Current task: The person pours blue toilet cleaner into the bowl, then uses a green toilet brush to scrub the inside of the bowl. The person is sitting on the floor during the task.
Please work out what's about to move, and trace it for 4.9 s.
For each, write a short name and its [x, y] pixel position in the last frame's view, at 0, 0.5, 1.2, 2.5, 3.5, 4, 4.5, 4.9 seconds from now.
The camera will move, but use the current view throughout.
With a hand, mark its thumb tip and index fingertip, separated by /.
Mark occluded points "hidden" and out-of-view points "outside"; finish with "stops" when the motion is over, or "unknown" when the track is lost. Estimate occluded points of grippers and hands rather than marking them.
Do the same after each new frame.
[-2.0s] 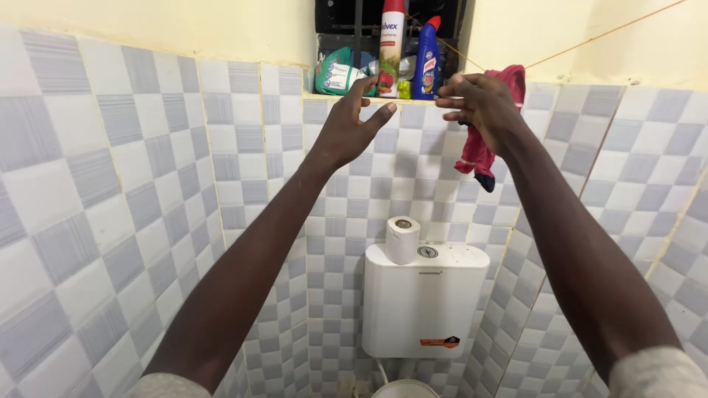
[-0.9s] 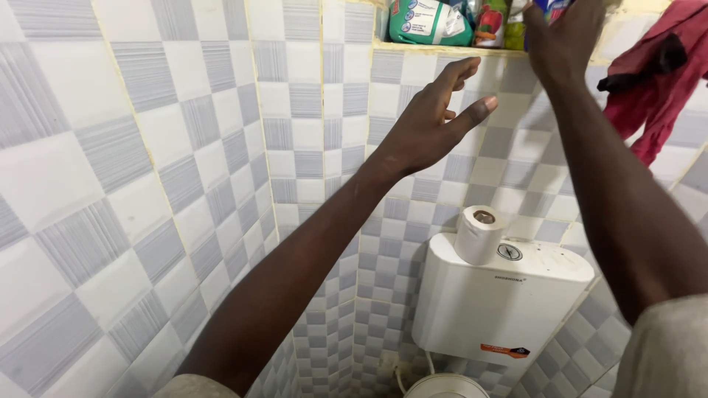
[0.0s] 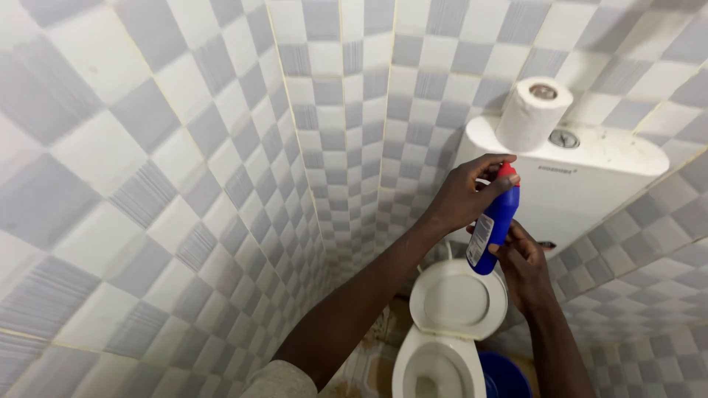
blue toilet cleaner bottle: [493, 223] [461, 304] [433, 341] [425, 383] outside outside outside outside
red bottle cap: [507, 171] [459, 277] [427, 324] [425, 376] outside outside outside outside
left hand: [515, 180]/[514, 159] [461, 277]/[461, 258] [430, 325]/[429, 312] [433, 373]/[435, 358] outside outside outside/[405, 395] [399, 391]/outside
right hand: [491, 246]/[488, 214] [463, 318]/[456, 290] [432, 348]/[427, 331] [423, 380]/[423, 369] outside outside outside outside

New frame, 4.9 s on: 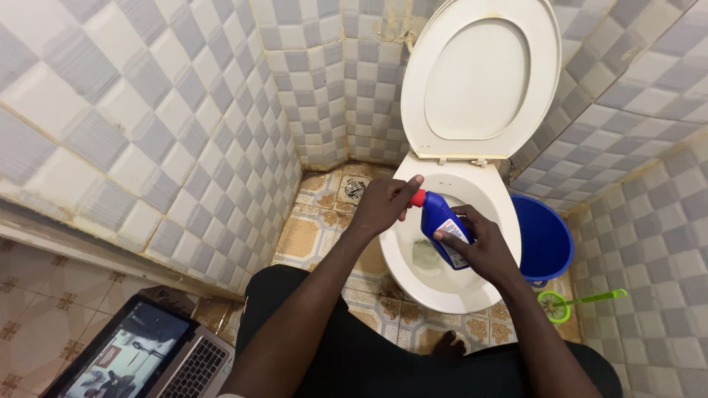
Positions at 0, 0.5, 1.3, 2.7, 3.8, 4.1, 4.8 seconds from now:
blue toilet cleaner bottle: [446, 231] [449, 227] [453, 225] [440, 235] [432, 227] stops
red bottle cap: [417, 198] [410, 191] [413, 188] [387, 189] stops
left hand: [420, 180]/[410, 207] [431, 189]/[419, 204] [432, 190]/[423, 200] [397, 200]/[391, 185] stops
right hand: [435, 235]/[447, 217] [439, 232]/[449, 212] [445, 230]/[455, 212] [437, 237]/[436, 222] [431, 231]/[431, 211] [432, 236]/[428, 217] [430, 228]/[431, 209]

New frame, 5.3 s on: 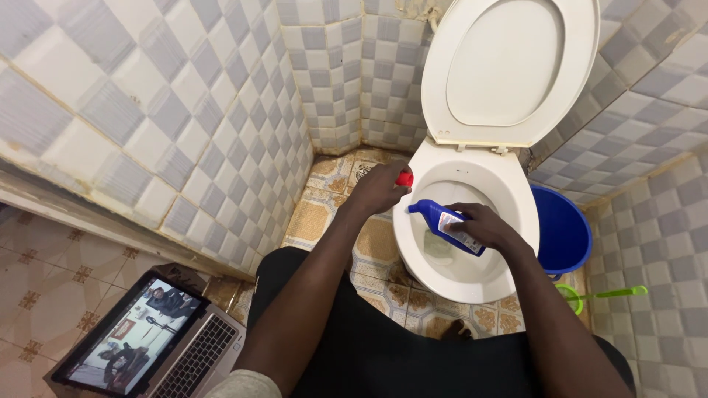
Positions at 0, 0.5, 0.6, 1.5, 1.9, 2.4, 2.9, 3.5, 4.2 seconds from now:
blue toilet cleaner bottle: [449, 227] [452, 234] [450, 235] [445, 227] [443, 222] [443, 219] [447, 208] [557, 232] [573, 262]
red bottle cap: [405, 178] [406, 181] [406, 180] [401, 181] [399, 180] [397, 179] [396, 179] [449, 196] [477, 218]
left hand: [409, 191]/[406, 174] [410, 194]/[407, 178] [411, 194]/[407, 177] [407, 194]/[403, 177] [405, 193]/[400, 176] [403, 193]/[398, 176] [403, 191]/[398, 173] [455, 211]/[454, 188] [479, 232]/[478, 212]
right hand: [448, 229]/[444, 209] [449, 238]/[446, 217] [449, 238]/[445, 218] [444, 230]/[442, 210] [442, 223]/[443, 205] [440, 218]/[444, 201] [447, 209]/[448, 196] [560, 231]/[560, 214] [572, 264]/[577, 247]

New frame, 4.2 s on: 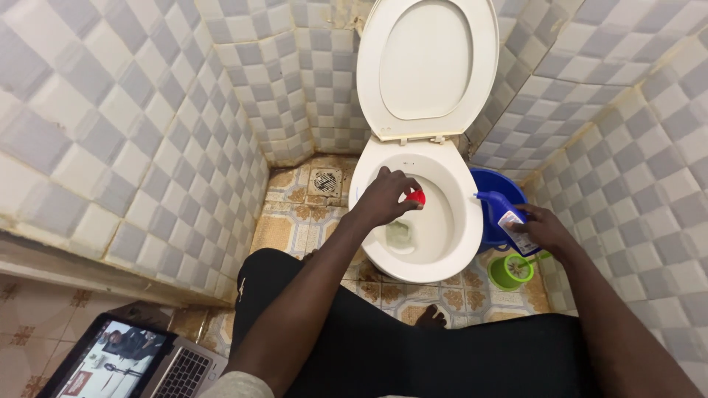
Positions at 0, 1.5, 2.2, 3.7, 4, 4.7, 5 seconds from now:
blue toilet cleaner bottle: [510, 223] [513, 237] [432, 211] [408, 212] [413, 217] [407, 215] [413, 214]
red bottle cap: [416, 197] [403, 187] [369, 168] [362, 171] [366, 170] [374, 172] [374, 173]
left hand: [419, 208]/[417, 191] [406, 198]/[401, 181] [374, 178]/[366, 166] [366, 181]/[359, 167] [372, 181]/[363, 167] [377, 183]/[370, 169] [377, 184]/[371, 170]
right hand: [508, 225]/[512, 210] [517, 242]/[515, 223] [435, 215]/[434, 196] [405, 214]/[406, 202] [409, 216]/[416, 212] [402, 213]/[407, 213] [408, 210]/[413, 212]

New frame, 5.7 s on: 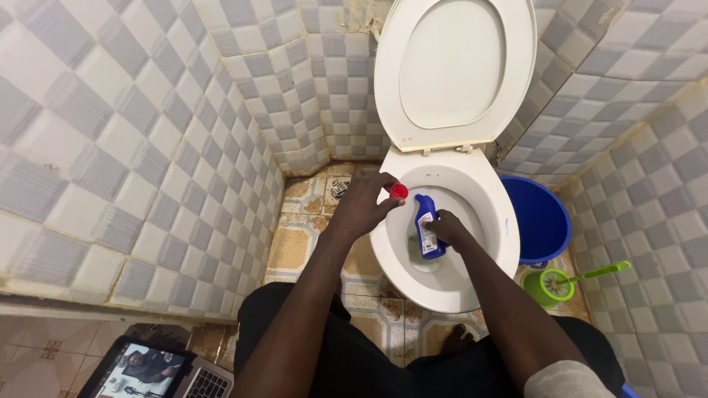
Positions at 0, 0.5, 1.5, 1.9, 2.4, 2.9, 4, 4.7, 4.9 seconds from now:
blue toilet cleaner bottle: [429, 228] [431, 228] [434, 228] [435, 226] [442, 223] [456, 182] [442, 182] [442, 228] [449, 230]
red bottle cap: [398, 191] [403, 193] [400, 190] [398, 190] [395, 186] [430, 198] [477, 204] [554, 181] [533, 182]
left hand: [402, 204]/[395, 188] [408, 204]/[399, 189] [405, 202]/[396, 186] [403, 203]/[394, 187] [402, 197]/[391, 180] [446, 203]/[435, 182] [459, 206]/[455, 180] [442, 247]/[442, 225] [447, 247]/[446, 224]
right hand: [423, 224]/[431, 221] [426, 225]/[432, 222] [430, 223]/[438, 225] [428, 224]/[436, 216] [443, 229]/[443, 208] [446, 193]/[470, 179] [479, 183]/[465, 176] [566, 161]/[560, 168] [516, 182]/[520, 176]

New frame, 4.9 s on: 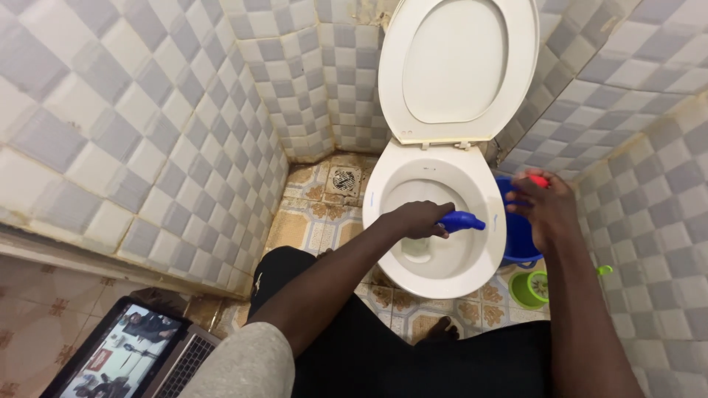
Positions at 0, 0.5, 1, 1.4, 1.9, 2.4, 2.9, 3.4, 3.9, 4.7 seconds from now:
blue toilet cleaner bottle: [451, 222] [447, 232] [440, 249] [436, 250] [429, 249] [436, 244] [437, 239] [438, 240] [437, 241] [432, 247]
red bottle cap: [538, 180] [499, 176] [526, 177] [520, 177] [520, 181] [526, 182] [526, 182] [524, 181] [522, 184] [512, 184]
left hand: [448, 239]/[449, 217] [433, 251]/[445, 218] [425, 256]/[438, 243] [423, 254]/[435, 245] [422, 255]/[431, 245] [432, 247]/[440, 242] [436, 241]/[440, 235] [436, 243]/[443, 239] [436, 244]/[443, 239] [428, 251]/[433, 246]
right hand: [521, 179]/[526, 174] [487, 180]/[490, 173] [513, 177]/[517, 171] [508, 178]/[511, 172] [508, 181]/[511, 175] [512, 181]/[515, 176] [513, 181]/[515, 177] [510, 181]/[514, 175] [509, 184]/[511, 180] [499, 184]/[502, 179]

